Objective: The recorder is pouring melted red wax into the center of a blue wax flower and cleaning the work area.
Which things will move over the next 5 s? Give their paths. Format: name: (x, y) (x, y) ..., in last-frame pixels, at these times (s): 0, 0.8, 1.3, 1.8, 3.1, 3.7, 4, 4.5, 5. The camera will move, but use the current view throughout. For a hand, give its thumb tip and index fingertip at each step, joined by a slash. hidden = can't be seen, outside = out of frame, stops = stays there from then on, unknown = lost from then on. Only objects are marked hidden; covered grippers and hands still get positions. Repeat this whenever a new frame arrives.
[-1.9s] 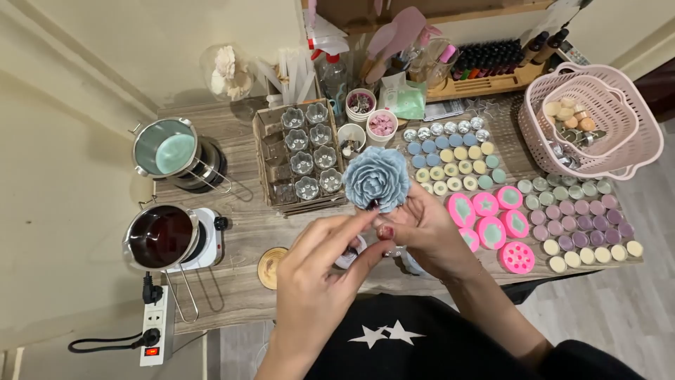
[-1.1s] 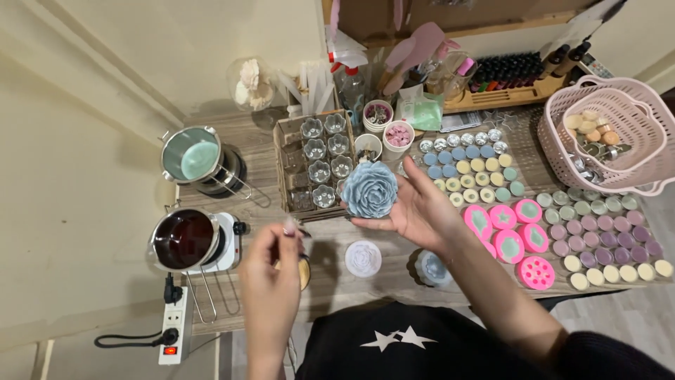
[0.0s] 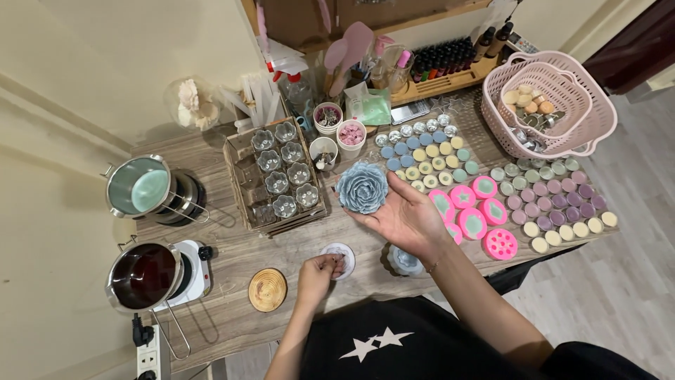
blue wax flower: (363, 188) (357, 196) (350, 184) (343, 191) (399, 226) (424, 224) (412, 233) (370, 232) (366, 151)
left hand: (334, 261)/(340, 259) (319, 250)/(329, 267) (329, 258)/(340, 264) (324, 252)/(340, 253) (369, 216)/(390, 222) (389, 226)/(403, 228) (378, 230)/(393, 230) (343, 228)/(358, 228) (324, 245)/(349, 242)
right hand: (391, 172)/(358, 171) (380, 174)/(344, 183) (361, 160)/(317, 183) (361, 163)/(325, 182) (406, 209)/(394, 201) (422, 245)/(426, 195) (404, 268)/(415, 202) (364, 258)/(371, 202) (355, 170)/(373, 126)

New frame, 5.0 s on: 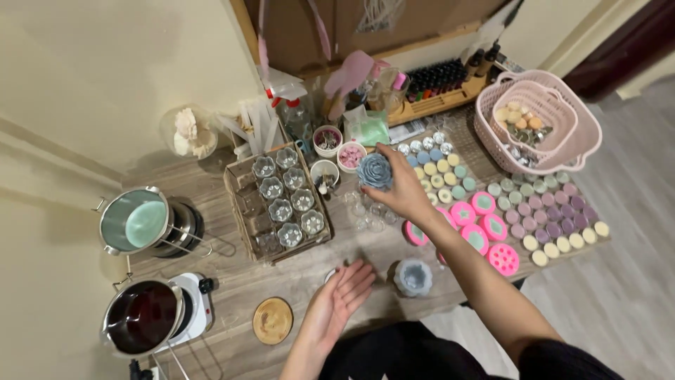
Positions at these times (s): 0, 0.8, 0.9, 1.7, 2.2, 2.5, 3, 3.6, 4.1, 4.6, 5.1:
blue wax flower: (376, 171) (352, 154) (353, 154) (354, 155) (355, 155) (354, 154) (358, 152) (351, 149) stops
left hand: (338, 270)/(362, 263) (354, 260)/(370, 256) (353, 259)/(370, 255) (360, 268)/(366, 270) (333, 275)/(344, 274) (335, 272)/(347, 274) (338, 274)/(345, 276) (334, 272)/(343, 275) (319, 275)/(325, 273) (347, 304)/(347, 281) (296, 306)/(312, 299)
right hand: (365, 190)/(380, 145) (345, 168)/(355, 128) (345, 168)/(356, 128) (347, 171)/(356, 131) (348, 170)/(358, 131) (349, 169)/(358, 130) (350, 172)/(365, 125) (438, 232)/(448, 211) (417, 300)/(440, 254) (406, 292)/(426, 246) (360, 315)/(352, 264)

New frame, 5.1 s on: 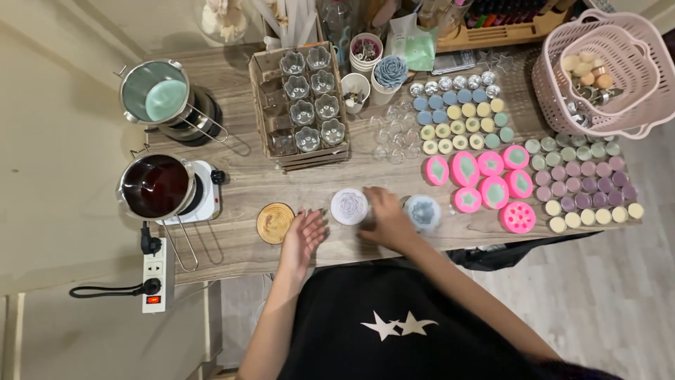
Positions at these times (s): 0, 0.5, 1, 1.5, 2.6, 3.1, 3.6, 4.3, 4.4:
round lavender-white silicone mold: (349, 206) (349, 208) (352, 205) (348, 210) (351, 209) (347, 207) (335, 215) stops
steel melting pot of red wax: (156, 187) (156, 187) (156, 187) (147, 189) (127, 201) (146, 203) (176, 195) (199, 188) (202, 192)
left hand: (303, 213)/(319, 213) (336, 231)/(340, 222) (194, 254)/(159, 268) (197, 230)/(207, 228) (198, 244)/(205, 256) (210, 250)/(214, 268) (218, 253)/(229, 252) (246, 249)/(253, 249) (250, 251)/(257, 252)
right hand: (361, 236)/(365, 188) (353, 229)/(351, 190) (353, 227)/(355, 183) (348, 230)/(367, 188) (354, 230)/(384, 190) (351, 231)/(381, 189) (393, 179)/(411, 153) (346, 109)/(350, 111) (347, 106)/(349, 107)

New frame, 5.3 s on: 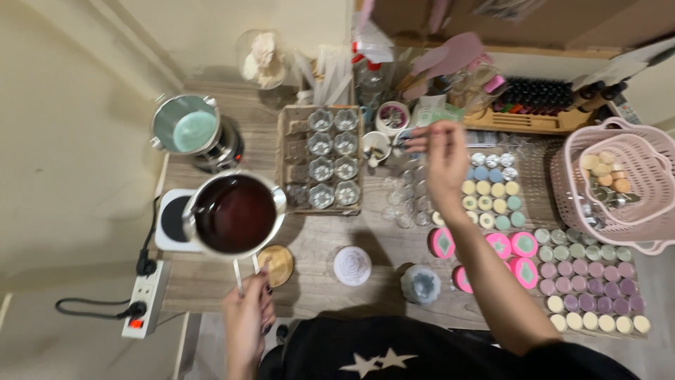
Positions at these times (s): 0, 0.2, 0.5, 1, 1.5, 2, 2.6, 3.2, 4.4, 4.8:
steel melting pot of red wax: (234, 214) (241, 211) (245, 214) (243, 215) (241, 212) (238, 215) (242, 213) (243, 216) (245, 214) (249, 211)
small metal spoon: (397, 146) (374, 146) (275, 208) (245, 222) (238, 231) (233, 223) (231, 230) (218, 240) (215, 253) (229, 248)
left hand: (262, 275)/(265, 289) (265, 270)/(267, 290) (265, 277)/(263, 300) (259, 279)/(254, 305) (259, 279)/(259, 299) (258, 281)/(257, 302) (260, 282)/(269, 289) (259, 284)/(262, 301) (258, 285)/(260, 300) (261, 282)/(269, 290)
right hand: (435, 129)/(429, 128) (413, 145)/(403, 143) (294, 205)/(279, 198) (261, 226)/(258, 215) (249, 234)/(247, 225) (248, 225)/(244, 214) (242, 233)/(240, 224) (235, 243)/(228, 232) (233, 262)/(228, 252) (249, 254)/(243, 246)

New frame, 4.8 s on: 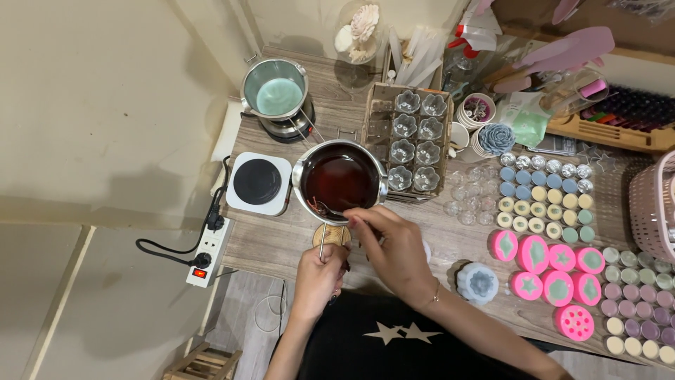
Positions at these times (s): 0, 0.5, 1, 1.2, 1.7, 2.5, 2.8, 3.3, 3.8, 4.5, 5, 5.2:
steel melting pot of red wax: (340, 182) (347, 181) (351, 179) (352, 178) (358, 175) (338, 168) (326, 164) (332, 162) (359, 167) (387, 186) stops
small metal spoon: (334, 212) (349, 207) (357, 204) (360, 203) (369, 200) (483, 133) (503, 119) (507, 114) (478, 129) (421, 191) (393, 208) (413, 191)
left hand: (343, 251)/(351, 260) (351, 249)/(351, 264) (354, 246)/(356, 261) (357, 244)/(354, 264) (361, 240)/(353, 265) (342, 237)/(338, 257) (333, 238)/(335, 250) (338, 236)/(339, 251) (358, 238)/(351, 260) (372, 257)/(366, 277) (374, 260)/(360, 284) (369, 262)/(359, 283)
right hand: (355, 221)/(347, 213) (375, 213)/(366, 207) (394, 205)/(381, 203) (400, 205)/(385, 201) (409, 205)/(394, 200) (527, 149)/(512, 142) (529, 129)/(520, 124) (528, 123)/(522, 117) (537, 134)/(517, 129) (450, 205)/(441, 195) (428, 219)/(416, 207) (444, 211)/(435, 196)

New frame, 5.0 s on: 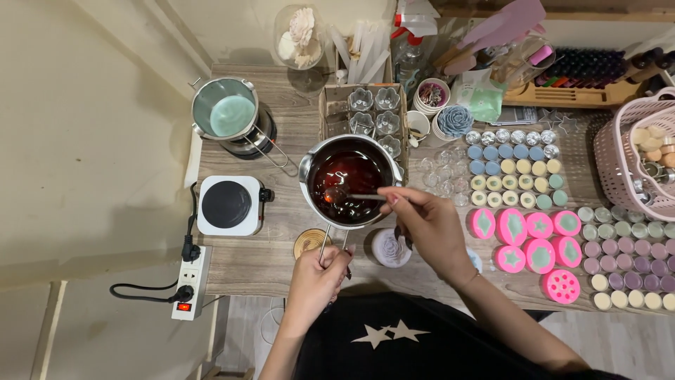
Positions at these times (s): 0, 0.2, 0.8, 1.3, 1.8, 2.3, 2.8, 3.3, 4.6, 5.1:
steel melting pot of red wax: (350, 182) (350, 180) (358, 200) (351, 249) (352, 258) (356, 246) stops
small metal spoon: (359, 196) (372, 176) (412, 199) (397, 239) (433, 233) (429, 241) (423, 242) stops
left hand: (351, 250)/(340, 276) (346, 253)/(339, 276) (340, 267)/(333, 287) (355, 310)/(350, 331) (373, 308)/(376, 326) (376, 295)/(381, 314) (374, 293)/(378, 306) (377, 293)/(376, 305) stops
right hand: (393, 201)/(381, 192) (404, 190)/(394, 177) (457, 209)/(441, 201) (432, 240)/(418, 237) (467, 234)/(453, 232) (455, 245)/(443, 240) (447, 246)/(435, 241) (447, 247)/(436, 241) (442, 253)/(434, 242) (441, 259)/(434, 247)

